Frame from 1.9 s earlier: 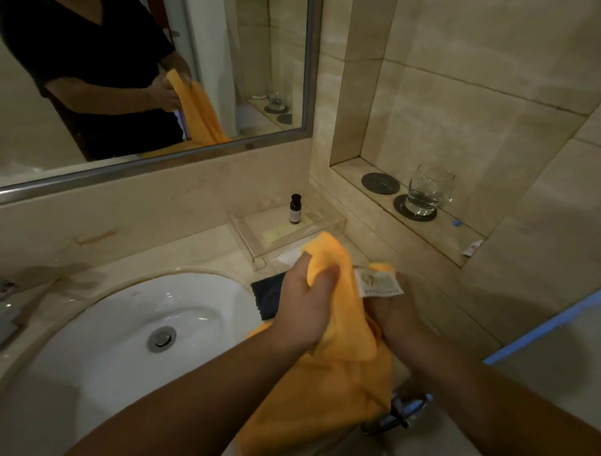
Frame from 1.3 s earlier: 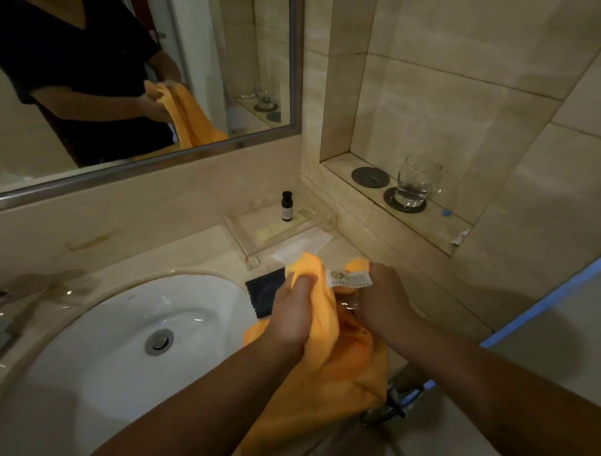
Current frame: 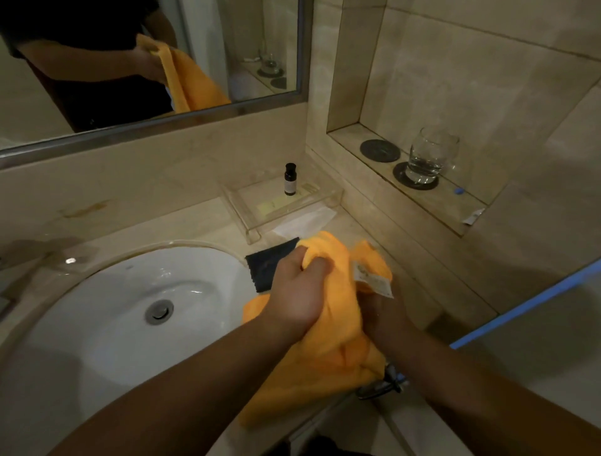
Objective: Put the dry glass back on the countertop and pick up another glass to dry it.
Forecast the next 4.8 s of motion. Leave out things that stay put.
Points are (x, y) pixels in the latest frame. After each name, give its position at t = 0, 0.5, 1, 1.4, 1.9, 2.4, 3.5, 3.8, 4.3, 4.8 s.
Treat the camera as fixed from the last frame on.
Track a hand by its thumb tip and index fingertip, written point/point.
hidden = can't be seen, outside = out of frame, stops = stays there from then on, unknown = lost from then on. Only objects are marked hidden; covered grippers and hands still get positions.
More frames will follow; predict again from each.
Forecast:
orange towel: (324, 338) (329, 346) (337, 322) (332, 328) (329, 293) (326, 320) (329, 303) (329, 294) (321, 308) (315, 326)
clear drinking glass: hidden (342, 310) (331, 276) (322, 268) (334, 253) (348, 237) (330, 230) hidden hidden hidden
left hand: (324, 250)/(329, 261) (314, 267)/(323, 272) (313, 253)/(349, 280) (293, 236)/(325, 251) (312, 240)/(295, 243) (281, 246)/(312, 252) (309, 217)/(322, 225) (297, 207)/(306, 204) (307, 211)/(318, 230) (326, 233)/(337, 231)
right hand: (330, 292)/(336, 276) (336, 285)/(342, 288) (329, 260)/(337, 267) (323, 268)/(327, 272) (326, 260)/(323, 271) (331, 241)/(323, 246) (346, 198)/(325, 209) (365, 209)/(329, 217) (325, 216)/(317, 219) (322, 258)/(329, 225)

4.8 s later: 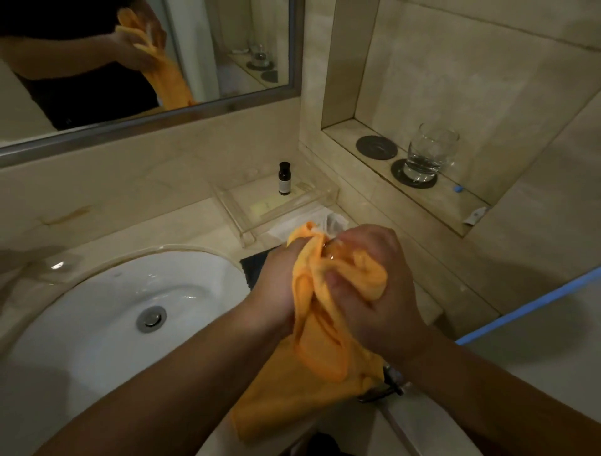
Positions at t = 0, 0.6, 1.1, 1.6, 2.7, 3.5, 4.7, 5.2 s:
orange towel: (317, 343) (324, 326) (318, 327) (313, 333) (337, 336) (319, 337) (326, 341) (324, 335)
clear drinking glass: hidden (316, 249) (316, 256) (337, 271) hidden (360, 286) (340, 269) (323, 269)
left hand: (326, 240)/(338, 239) (273, 229)/(299, 229) (282, 230)/(303, 236) (307, 228)/(314, 232) (349, 244)/(341, 224) (313, 233)/(318, 237) (323, 268)/(341, 277) unknown
right hand: (324, 271)/(331, 234) (388, 226)/(364, 238) (391, 204)/(372, 182) (330, 248)/(330, 249) (339, 235)/(341, 249) (341, 274)/(339, 269) (395, 241)/(362, 254) unknown

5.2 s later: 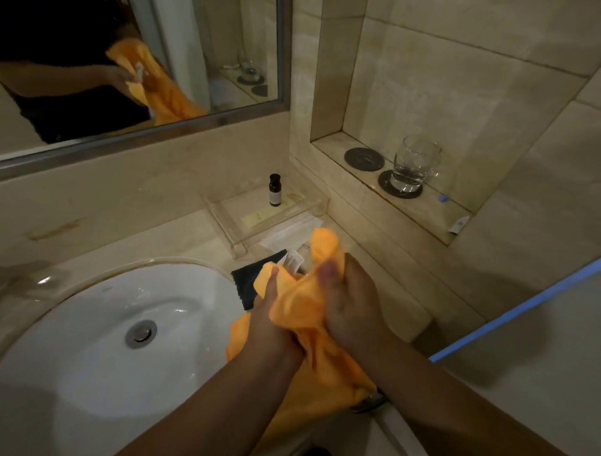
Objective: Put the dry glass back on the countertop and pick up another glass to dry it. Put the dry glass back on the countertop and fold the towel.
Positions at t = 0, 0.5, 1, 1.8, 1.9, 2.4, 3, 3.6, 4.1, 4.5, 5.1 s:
orange towel: (316, 346) (314, 340) (304, 356) (298, 374) (305, 374) (321, 318) (321, 318) (321, 318) (315, 350) (273, 335) (123, 393)
clear drinking glass: (313, 280) (297, 281) (282, 281) (301, 282) (310, 273) (350, 207) (366, 138) (365, 143) stops

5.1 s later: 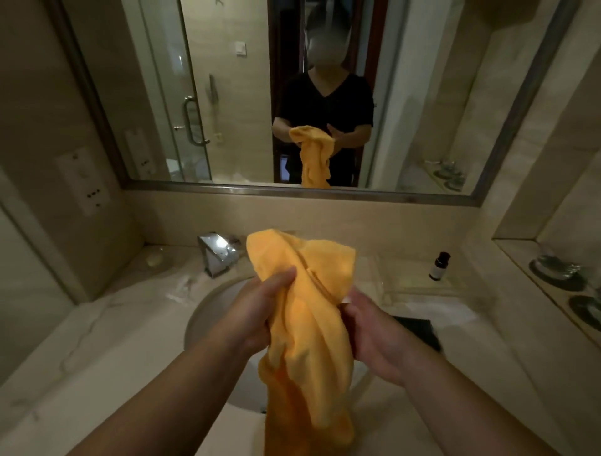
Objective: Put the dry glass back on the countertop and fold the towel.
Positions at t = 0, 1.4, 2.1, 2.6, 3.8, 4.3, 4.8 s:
orange towel: (305, 334) (302, 288) (313, 290) (312, 282) (292, 236) (290, 292) (288, 331)
left hand: (300, 269)/(304, 269) (272, 218)/(275, 225) (254, 233)/(253, 228) (268, 232)/(253, 186) (227, 142)/(271, 161) unknown
right hand: (342, 284)/(315, 300) (352, 201)/(340, 193) (330, 225)/(336, 186) (341, 220)/(347, 193) (350, 151)/(342, 148) unknown

